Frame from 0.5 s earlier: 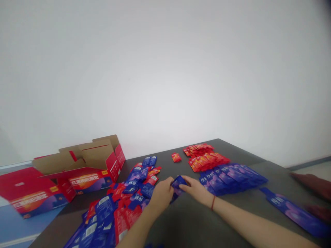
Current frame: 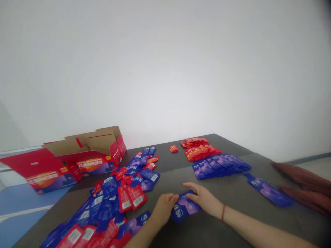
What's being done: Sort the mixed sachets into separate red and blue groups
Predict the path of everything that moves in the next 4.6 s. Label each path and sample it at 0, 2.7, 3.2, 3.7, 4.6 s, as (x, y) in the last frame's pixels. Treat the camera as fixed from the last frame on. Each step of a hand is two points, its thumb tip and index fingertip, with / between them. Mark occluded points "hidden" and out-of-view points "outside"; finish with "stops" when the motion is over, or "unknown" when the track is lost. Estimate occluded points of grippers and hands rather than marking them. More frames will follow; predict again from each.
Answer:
blue sachet: (185, 207) (248, 191) (250, 190) (254, 190) (254, 190)
blue sachet: (136, 224) (136, 224) (136, 224) (146, 226) (170, 197)
right hand: (188, 196)/(183, 186) (267, 214)/(243, 196) (263, 214)/(251, 197) (199, 224)/(183, 206) (171, 210)/(167, 198)

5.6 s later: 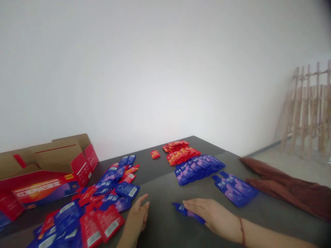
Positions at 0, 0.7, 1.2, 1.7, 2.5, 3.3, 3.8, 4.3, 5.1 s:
blue sachet: (191, 214) (220, 196) stops
blue sachet: (128, 190) (128, 190) (128, 190) (132, 193) (159, 208) (163, 219) (165, 220) (169, 217) (213, 202)
left hand: (150, 199)/(147, 195) (153, 202)/(151, 198) (154, 207)/(156, 201) (133, 207)/(131, 188) (158, 210)/(158, 205) (170, 238)/(162, 209) (163, 215)/(158, 233) (159, 215)/(157, 222) (159, 218)/(160, 227)
right hand: (202, 222)/(182, 208) (228, 217)/(214, 195) (227, 216)/(217, 194) (219, 213)/(208, 195) (160, 211)/(153, 197) (174, 226)/(159, 212) (167, 215)/(168, 216) (174, 211)/(169, 213) (220, 223)/(208, 197)

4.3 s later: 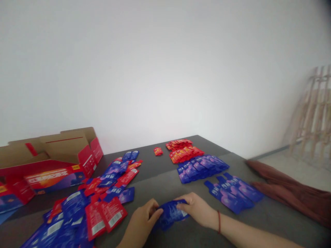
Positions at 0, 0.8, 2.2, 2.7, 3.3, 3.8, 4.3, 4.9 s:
blue sachet: (171, 213) (216, 202) stops
red sachet: hidden hidden hidden (156, 206) (149, 208) (148, 211) (149, 212) (154, 164)
left hand: (161, 210)/(159, 216) (161, 213)/(161, 221) (127, 179)/(132, 183) (151, 219)/(161, 196) (157, 218)/(158, 216) (152, 203)/(154, 221) (152, 215)/(147, 226) (151, 198)/(150, 210)
right hand: (176, 207)/(171, 209) (222, 223)/(211, 196) unknown

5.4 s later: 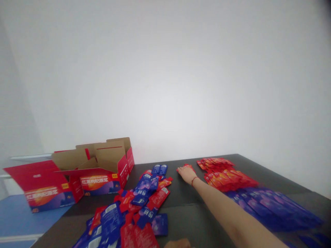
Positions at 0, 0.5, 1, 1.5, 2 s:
red sachet: (165, 183) (165, 183) (169, 178) (177, 189) (188, 233)
right hand: (180, 172)/(178, 171) (177, 178)/(178, 172) (176, 180)/(177, 171) (178, 188)/(173, 186) (193, 233)/(190, 231)

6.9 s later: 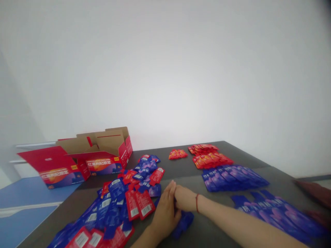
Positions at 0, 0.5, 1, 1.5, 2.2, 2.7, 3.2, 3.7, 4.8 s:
blue sachet: (183, 223) (177, 215) (177, 215) (217, 231) (266, 222) (250, 213) (244, 214) (238, 215) (238, 215)
blue sachet: hidden (184, 213) (212, 222) (237, 222) (262, 218) (282, 210) (285, 213) hidden hidden
left hand: (176, 209)/(176, 186) (177, 215)/(183, 199) (192, 215)/(202, 204) (206, 245)/(216, 226) outside/(269, 227) outside/(268, 223) unknown
right hand: (171, 195)/(169, 192) (190, 220)/(181, 208) (222, 225)/(204, 213) (265, 247)/(233, 216) (281, 234)/(256, 210) (290, 221)/(271, 203) (280, 224)/(274, 205) unknown

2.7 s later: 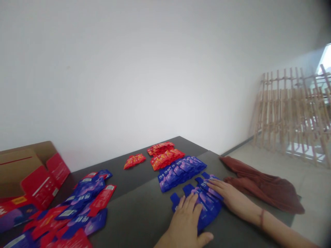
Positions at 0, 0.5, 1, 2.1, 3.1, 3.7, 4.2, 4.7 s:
blue sachet: (186, 210) (181, 214) (176, 219) stops
blue sachet: hidden hidden hidden (86, 225) (131, 245) (132, 241) (158, 224) (211, 193)

